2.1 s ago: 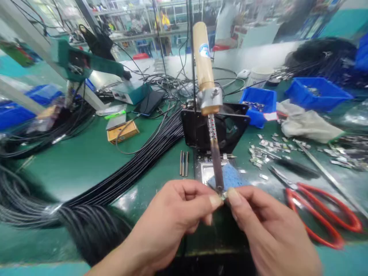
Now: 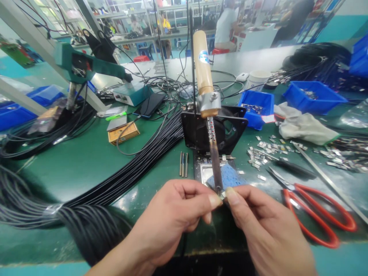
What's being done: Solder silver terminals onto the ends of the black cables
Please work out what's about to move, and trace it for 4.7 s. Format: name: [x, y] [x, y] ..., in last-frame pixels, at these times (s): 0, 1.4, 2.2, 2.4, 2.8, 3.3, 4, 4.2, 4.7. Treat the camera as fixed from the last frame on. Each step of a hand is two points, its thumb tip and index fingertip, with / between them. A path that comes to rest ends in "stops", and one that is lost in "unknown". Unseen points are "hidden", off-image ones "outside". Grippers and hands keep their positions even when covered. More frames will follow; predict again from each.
cable end with silver terminal: [223, 196] [221, 200] [223, 197] [222, 196] [222, 196] [223, 195] [222, 195] [221, 198] [224, 209]
left hand: [222, 198]/[219, 211] [223, 202]/[216, 213] [222, 199]/[217, 211] [223, 198]/[216, 210] [223, 198]/[218, 210] [224, 196]/[218, 209] [223, 196]/[217, 209] [223, 198]/[217, 211] [225, 213]/[224, 226]
right hand: [225, 193]/[221, 205] [224, 199]/[218, 201] [224, 198]/[219, 206] [225, 197]/[221, 207] [226, 194]/[221, 206] [226, 193]/[222, 205] [226, 194]/[220, 204] [225, 197]/[218, 206] [228, 209]/[222, 214]

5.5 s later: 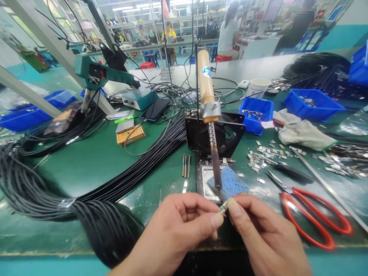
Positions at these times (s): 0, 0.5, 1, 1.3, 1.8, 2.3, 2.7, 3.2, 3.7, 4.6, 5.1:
cable end with silver terminal: [224, 208] [224, 207] [223, 212] [225, 216] [232, 239] [229, 231] [227, 228] [227, 224] [229, 232] [231, 239] [231, 249]
left hand: [226, 215]/[225, 220] [225, 213]/[224, 216] [225, 216]/[227, 224] [226, 224]/[226, 232] [236, 253]/[228, 248] [230, 236]/[231, 242] [229, 229]/[229, 240] [227, 226]/[229, 239] [229, 239]/[233, 241] [231, 244]/[236, 251] [229, 239]/[234, 266]
right hand: [227, 205]/[221, 210] [228, 204]/[222, 211] [249, 234]/[229, 224] [256, 247]/[224, 227] [253, 244]/[239, 232] [232, 233]/[227, 245] [232, 231]/[227, 244] [244, 236]/[238, 231] [245, 251]/[234, 248] [245, 250]/[232, 253] [251, 259]/[233, 268]

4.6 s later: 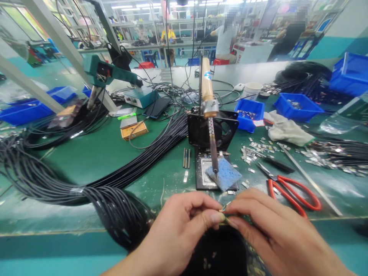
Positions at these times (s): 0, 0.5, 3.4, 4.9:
cable end with silver terminal: [224, 209] [224, 217] [217, 185] [215, 183]
left hand: [224, 212]/[228, 219] [222, 209]/[226, 229] [218, 188]/[217, 196] [219, 182]/[216, 192]
right hand: [235, 217]/[224, 218] [239, 224]/[225, 231] unknown

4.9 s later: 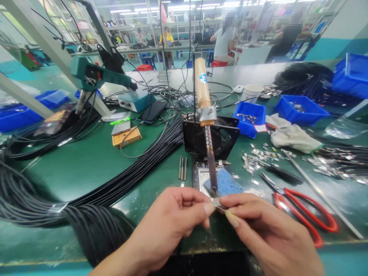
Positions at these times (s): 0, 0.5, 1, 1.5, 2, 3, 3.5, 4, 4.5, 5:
cable end with silver terminal: [216, 203] [216, 197] [217, 194] [217, 193] [217, 192] [218, 192] [218, 192] stops
short piece of solder wire: [221, 209] [221, 204] [221, 201] [220, 199] [220, 199] [221, 198] [221, 198] [223, 198] stops
left hand: [221, 204]/[217, 214] [217, 198]/[215, 210] [217, 196]/[215, 207] [220, 197]/[217, 205] [221, 199]/[218, 204] [221, 196]/[218, 202] [221, 196]/[217, 203] [219, 194]/[216, 203] [223, 196]/[219, 203] [223, 194]/[220, 201]
right hand: [231, 219]/[229, 220] [230, 213]/[228, 216] [230, 208]/[228, 212] [230, 207]/[227, 211] [228, 205]/[227, 209] [228, 204]/[226, 207] [229, 204]/[227, 207] [229, 204]/[229, 207] stops

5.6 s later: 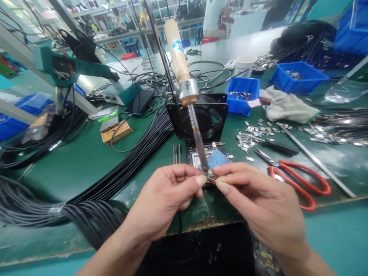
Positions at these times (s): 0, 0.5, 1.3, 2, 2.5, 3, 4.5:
cable end with silver terminal: [210, 174] [210, 174] [210, 174] [210, 180] [221, 257] outside outside
short piece of solder wire: [213, 179] [213, 179] [213, 178] [215, 187] [235, 253] hidden hidden
left hand: [211, 176]/[208, 184] [211, 177]/[208, 183] [212, 176]/[208, 183] [212, 182]/[207, 190] [219, 264]/[217, 271] outside outside
right hand: [220, 184]/[218, 187] [220, 184]/[218, 187] [219, 183]/[217, 185] [224, 192]/[223, 197] [249, 260]/outside outside outside

